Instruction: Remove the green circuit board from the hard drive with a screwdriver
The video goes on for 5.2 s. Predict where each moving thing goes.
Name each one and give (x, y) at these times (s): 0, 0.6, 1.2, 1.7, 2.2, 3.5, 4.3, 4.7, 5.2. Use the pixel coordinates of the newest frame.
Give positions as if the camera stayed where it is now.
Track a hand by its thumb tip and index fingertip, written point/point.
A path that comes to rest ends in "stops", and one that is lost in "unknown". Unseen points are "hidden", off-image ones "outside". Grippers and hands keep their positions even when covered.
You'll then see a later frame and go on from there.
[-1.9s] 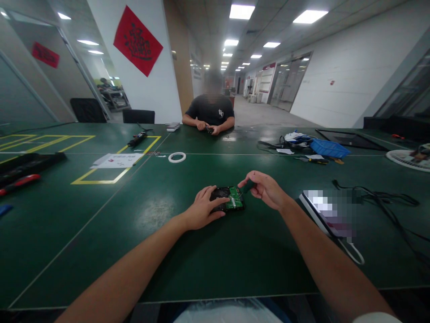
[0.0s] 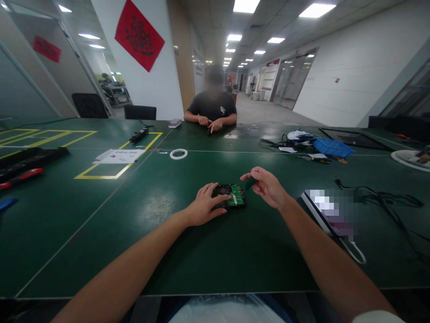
black hard drive: (228, 196) (228, 196) (229, 196) (228, 197) (229, 196) (228, 195) (228, 206) (229, 208) (231, 207)
screwdriver with dark green handle: (248, 185) (247, 182) (248, 183) (247, 182) (248, 182) (268, 181) (249, 186) (244, 190) (245, 193)
left hand: (224, 211)/(230, 197) (224, 211)/(230, 197) (224, 211)/(230, 197) (224, 211)/(230, 197) (224, 211)/(230, 197) (226, 207)/(227, 186) (211, 197)/(223, 185) (210, 201)/(228, 190) (212, 202)/(227, 191)
right hand: (252, 172)/(251, 174) (254, 170)/(247, 171) (253, 170)/(246, 170) (252, 172)/(248, 170) (254, 170)/(245, 170) (265, 181)/(266, 182) (245, 186)/(245, 187) (241, 191)/(244, 192) (242, 195)/(242, 195)

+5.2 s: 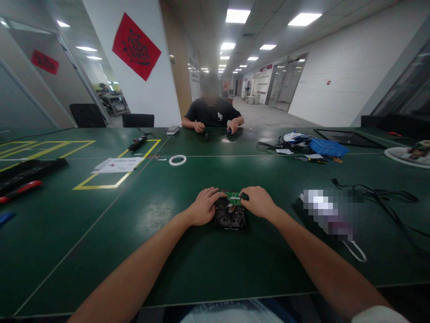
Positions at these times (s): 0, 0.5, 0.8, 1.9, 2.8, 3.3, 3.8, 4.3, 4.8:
black hard drive: (231, 212) (233, 214) (237, 216) stops
screwdriver with dark green handle: (245, 196) (253, 187) (257, 176) (245, 181) (247, 181) stops
left hand: (212, 207)/(226, 195) (214, 212)/(227, 198) (217, 218)/(229, 200) (217, 218)/(228, 202) (214, 202)/(224, 200) (220, 218)/(226, 200) (223, 221)/(226, 201) stops
right hand: (242, 198)/(241, 198) (247, 188)/(248, 188) (253, 174)/(257, 165) (240, 183)/(244, 170) (247, 180)/(249, 171) (245, 179)/(250, 170) (246, 181)/(247, 172) (246, 178)/(249, 168) (245, 180)/(250, 169)

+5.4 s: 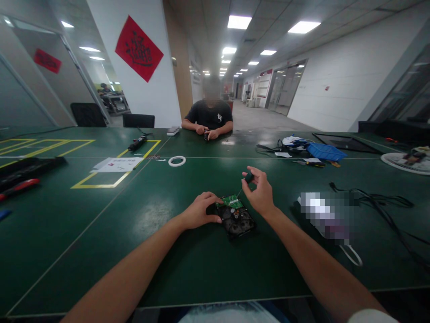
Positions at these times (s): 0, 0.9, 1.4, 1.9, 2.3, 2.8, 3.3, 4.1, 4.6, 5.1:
black hard drive: (236, 217) (237, 216) (238, 214) (239, 216) (239, 215) (239, 214) (240, 208) stops
screwdriver with dark green handle: (247, 181) (266, 182) (256, 188) (247, 197) (247, 198) (258, 184) (261, 183) (253, 185) stops
right hand: (243, 181)/(249, 170) (261, 179)/(260, 179) (253, 188)/(253, 189) (240, 200)/(240, 201) (240, 204)/(241, 203) (257, 174)/(251, 180) (266, 170)/(261, 176) (257, 175)/(254, 183) stops

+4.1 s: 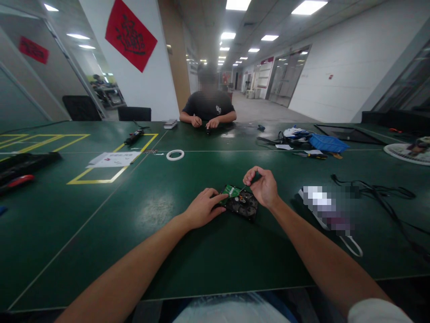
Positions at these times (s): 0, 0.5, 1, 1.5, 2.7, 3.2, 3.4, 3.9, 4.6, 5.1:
screwdriver with dark green handle: (254, 179) (252, 178) (253, 178) (253, 178) (248, 178) (249, 181) (247, 181) (248, 180) (251, 173) (213, 185)
left hand: (224, 209)/(229, 195) (225, 209)/(229, 195) (224, 209)/(229, 195) (224, 209)/(229, 195) (222, 208)/(224, 197) (219, 199)/(224, 198) (218, 199)/(224, 197) (218, 199)/(225, 193) (218, 198)/(223, 193) (216, 184)/(224, 182)
right hand: (258, 168)/(255, 176) (259, 167)/(251, 173) (261, 165)/(252, 174) (258, 166)/(253, 175) (254, 167)/(246, 168) (253, 172)/(248, 172) (252, 170)/(245, 172) (252, 169)/(248, 172) (243, 176)/(248, 172) (220, 193)/(222, 186)

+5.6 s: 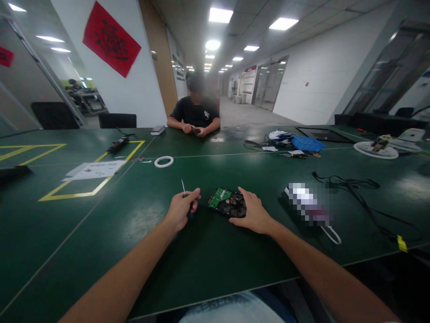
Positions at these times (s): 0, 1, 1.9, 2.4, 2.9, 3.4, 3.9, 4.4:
black hard drive: (228, 203) (225, 202) (296, 168) (299, 169) (300, 169) (301, 169) (302, 165) (303, 160)
green circuit board: (219, 197) (219, 187) (291, 160) (292, 162) (293, 163) (293, 163) (287, 168) (281, 173)
screwdriver with dark green handle: (186, 196) (196, 204) (193, 197) stops
left hand: (200, 190)/(198, 197) (210, 195)/(210, 204) (206, 193)/(206, 199) (206, 191)/(206, 199) (206, 191)/(206, 199) (206, 192)/(206, 199) (206, 192)/(206, 199) (209, 195)/(208, 197)
right hand: (231, 220)/(238, 187) (237, 184)/(216, 197) (302, 157)/(292, 164) (301, 157)/(297, 167) (303, 158)/(298, 169) (302, 160)/(299, 169) unknown

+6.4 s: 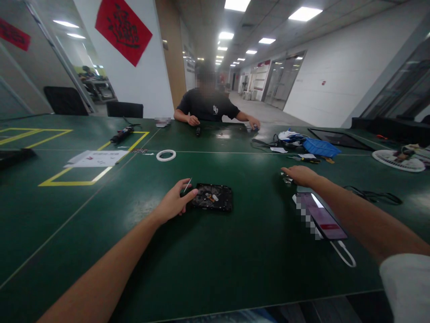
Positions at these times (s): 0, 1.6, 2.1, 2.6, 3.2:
green circuit board: (288, 179) (292, 167) (282, 167) (272, 167) (252, 172)
left hand: (196, 191)/(191, 179) (193, 186)/(191, 184) (193, 186)/(192, 185) (198, 192)/(195, 184) (201, 212)/(200, 178)
right hand: (295, 178)/(281, 171) (289, 165)/(294, 168) unknown

